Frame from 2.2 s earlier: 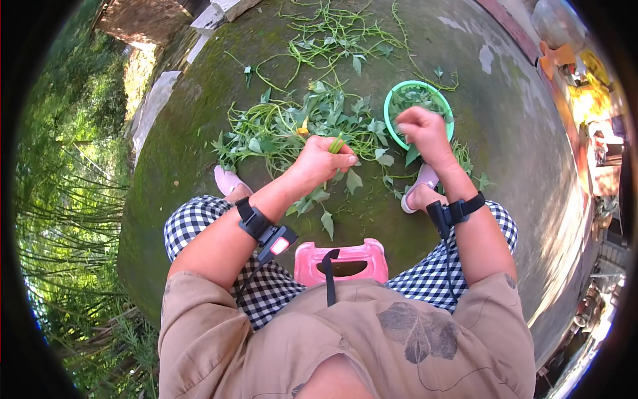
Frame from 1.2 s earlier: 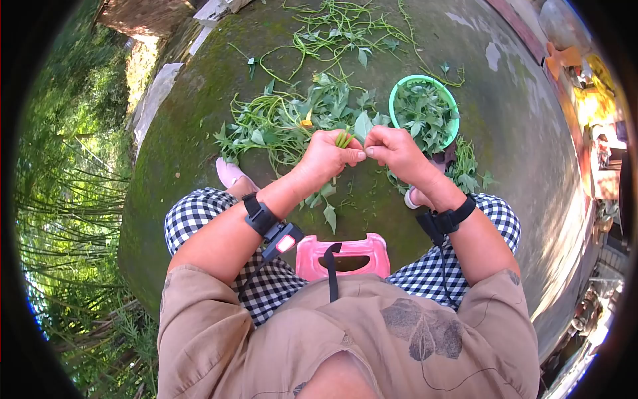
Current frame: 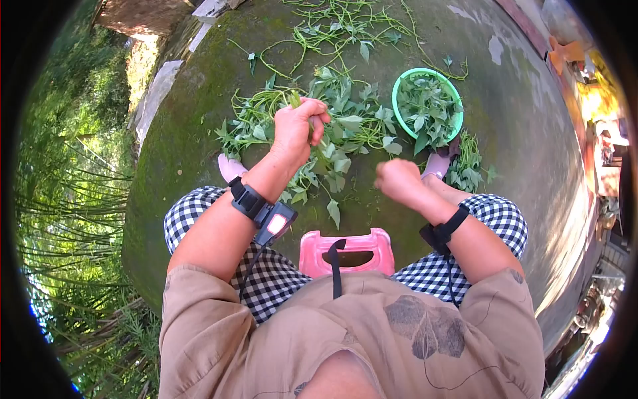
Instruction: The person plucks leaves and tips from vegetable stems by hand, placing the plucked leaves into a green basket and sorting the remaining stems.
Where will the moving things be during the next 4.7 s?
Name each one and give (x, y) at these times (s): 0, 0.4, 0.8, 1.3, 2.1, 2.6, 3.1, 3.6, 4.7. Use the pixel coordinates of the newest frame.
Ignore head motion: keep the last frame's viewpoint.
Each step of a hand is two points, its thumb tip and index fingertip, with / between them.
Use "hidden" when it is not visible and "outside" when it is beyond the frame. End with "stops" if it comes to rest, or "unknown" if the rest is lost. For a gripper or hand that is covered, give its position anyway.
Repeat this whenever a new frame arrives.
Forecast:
bunch of leafy vegetable stems: (307, 124) (328, 135) (334, 135) (331, 157) (321, 151) (314, 141) (318, 167) (311, 161) (322, 108)
left hand: (320, 106)/(323, 112) (336, 111)/(340, 115) (335, 108)/(344, 112) (341, 120)/(352, 131) (324, 126)/(339, 131) (315, 100)/(338, 108) (301, 108)/(342, 114) (293, 109)/(324, 112) (356, 94)/(359, 93)
right hand: (389, 185)/(382, 172) (347, 138)/(352, 137) (348, 150)/(355, 154) (451, 107)/(460, 97) (401, 117)/(405, 119) (434, 112)/(435, 110) (504, 336)/(504, 320) (333, 180)/(334, 180) (366, 106)/(364, 107)

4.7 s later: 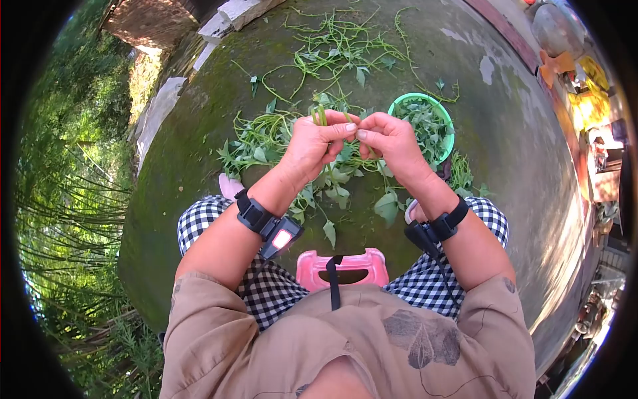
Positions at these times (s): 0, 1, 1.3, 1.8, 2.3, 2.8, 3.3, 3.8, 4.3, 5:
bunch of leafy vegetable stems: (322, 135) (305, 139) (310, 139) (318, 138) (324, 164) (321, 244) (326, 191) (317, 148) (320, 146) (310, 153)
single leafy green stem: (371, 155) (336, 134) (340, 140) (362, 145) (397, 133) (429, 126) (399, 151) (354, 133) (352, 142) (378, 125)
left hand: (351, 123)/(354, 122) (326, 132)/(327, 134) (331, 133)/(332, 137) (338, 133)/(339, 139) (339, 173)/(344, 172) (333, 258)/(336, 255) (338, 198)/(339, 196) (344, 132)/(346, 139) (343, 137)/(343, 142) (331, 148)/(331, 153)
right hand: (360, 134)/(358, 134) (347, 138)/(349, 132) (348, 145)/(348, 137) (367, 120)/(367, 120) (425, 103)/(426, 104) (464, 93)/(462, 90) (383, 127)/(381, 126) (366, 139)/(365, 135) (360, 147)/(360, 141) (421, 97)/(420, 97)

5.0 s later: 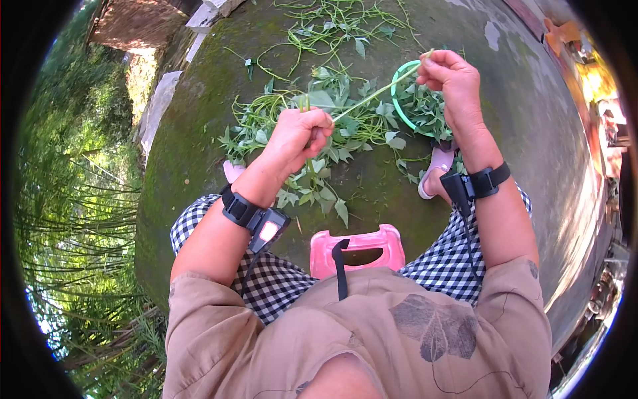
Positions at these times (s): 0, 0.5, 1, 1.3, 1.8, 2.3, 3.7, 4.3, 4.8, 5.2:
bunch of leafy vegetable stems: (305, 130) (304, 167) (304, 181) (303, 204) (324, 199) (334, 141) (331, 130) (335, 128) (323, 126) (306, 117)
single leafy green stem: (379, 92) (418, 87) (431, 80) (438, 77) (399, 98) (367, 118) (399, 93) (362, 113) (352, 126) (330, 106)
left hand: (328, 122)/(329, 127) (318, 164)/(313, 169) (315, 183)/(311, 188) (325, 218)/(327, 214) (344, 214)/(338, 208) (367, 135)/(363, 133) (359, 122)/(355, 124) (364, 119)/(360, 120) (351, 109)/(349, 113) (322, 87)/(322, 89)
right hand: (425, 59)/(423, 59) (460, 58)/(458, 61) (475, 53)/(473, 54) (465, 54)/(464, 56) (414, 67)/(413, 68) (383, 79)/(382, 81) (452, 63)/(446, 61) (373, 108)/(370, 100) (360, 104)/(360, 101) (368, 113)/(369, 108)

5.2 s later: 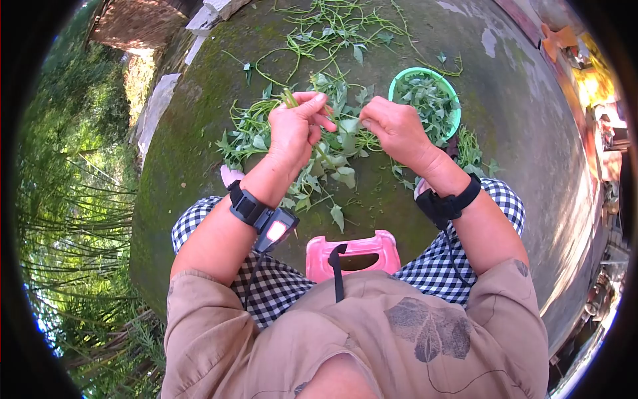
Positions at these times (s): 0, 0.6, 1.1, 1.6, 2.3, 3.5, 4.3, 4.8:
bunch of leafy vegetable stems: (305, 125) (260, 98) (278, 101) (308, 107) (305, 117) (326, 140) stops
single leafy green stem: (329, 115) (288, 84) (303, 87) (336, 101) (345, 92) (352, 123) stops
left hand: (321, 96)/(321, 98) (269, 63)/(268, 65) (296, 72)/(292, 73) (331, 82)/(329, 83) (322, 89)/(321, 93) (347, 116)/(347, 124) stops
right hand: (366, 122)/(367, 118) (400, 193)/(390, 191) (384, 158)/(381, 154) (352, 114)/(351, 108) (369, 85)/(367, 86) (355, 136)/(351, 131) (366, 125)/(368, 120) (361, 130)/(359, 128)

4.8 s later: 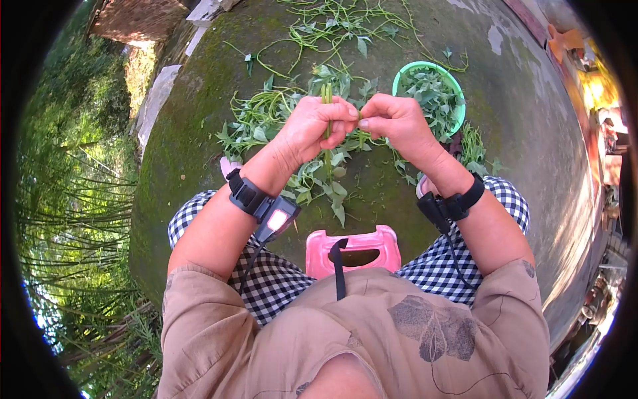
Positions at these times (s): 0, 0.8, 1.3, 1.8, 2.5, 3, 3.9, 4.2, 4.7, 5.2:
bunch of leafy vegetable stems: (327, 130) (331, 124) (338, 203) (339, 174) (322, 186) (283, 121) (294, 84) (292, 83) (295, 87) (303, 93)
single leafy green stem: (360, 118) (380, 104) hidden hidden hidden hidden hidden hidden hidden hidden
single leafy green stem: hidden hidden hidden hidden hidden (338, 77) (339, 77) (351, 69) (344, 88) (341, 96)
left hand: (353, 111)/(353, 114) (353, 127)/(352, 130) (365, 222)/(367, 216) (359, 138)/(367, 162) (326, 168)/(339, 175) (291, 100)/(306, 100) (308, 56)/(328, 65) (320, 74)/(323, 80) (323, 86)/(327, 90) (324, 93)/(328, 95)
right hand: (366, 124)/(365, 122) (393, 86)/(395, 86) (478, 86)/(482, 83) (395, 125)/(392, 113) (342, 194)/(339, 198) (358, 112)/(351, 111) (352, 90)/(348, 90) (361, 79)/(357, 77) (358, 94)/(360, 90) (354, 101)/(357, 98)

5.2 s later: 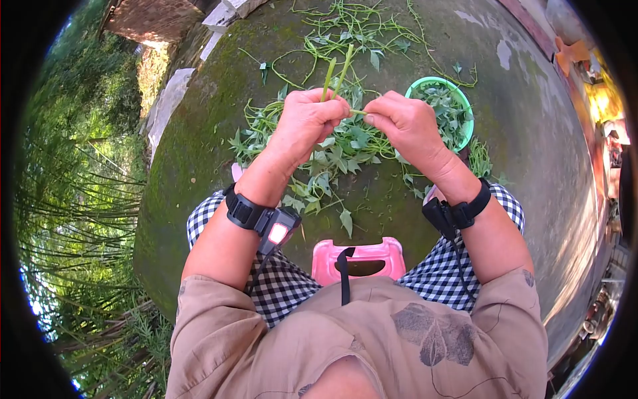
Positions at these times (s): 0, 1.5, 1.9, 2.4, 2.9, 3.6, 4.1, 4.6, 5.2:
bunch of leafy vegetable stems: (323, 108) (292, 118) (295, 129) (297, 141) (354, 193) (357, 165) (358, 133) (345, 131) (344, 126)
single leafy green stem: (358, 113) (405, 92) (446, 98) (471, 100) (494, 91) (452, 104) (394, 124) (374, 131) (370, 122)
left hand: (343, 109)/(346, 111) (307, 120)/(310, 120) (311, 131)/(312, 134) (310, 141)/(308, 145) (362, 205)/(370, 197) (367, 178)/(367, 177) (387, 136)/(386, 137) (371, 140)/(366, 137) (369, 132)/(364, 135)
right hand: (370, 117)/(372, 115) (474, 73)/(472, 75) (505, 86)/(502, 87) (535, 91)/(535, 92) (535, 87)/(534, 87) (482, 72)/(480, 76) (418, 78)/(413, 80) (391, 123)/(390, 122) (383, 112)/(379, 111)

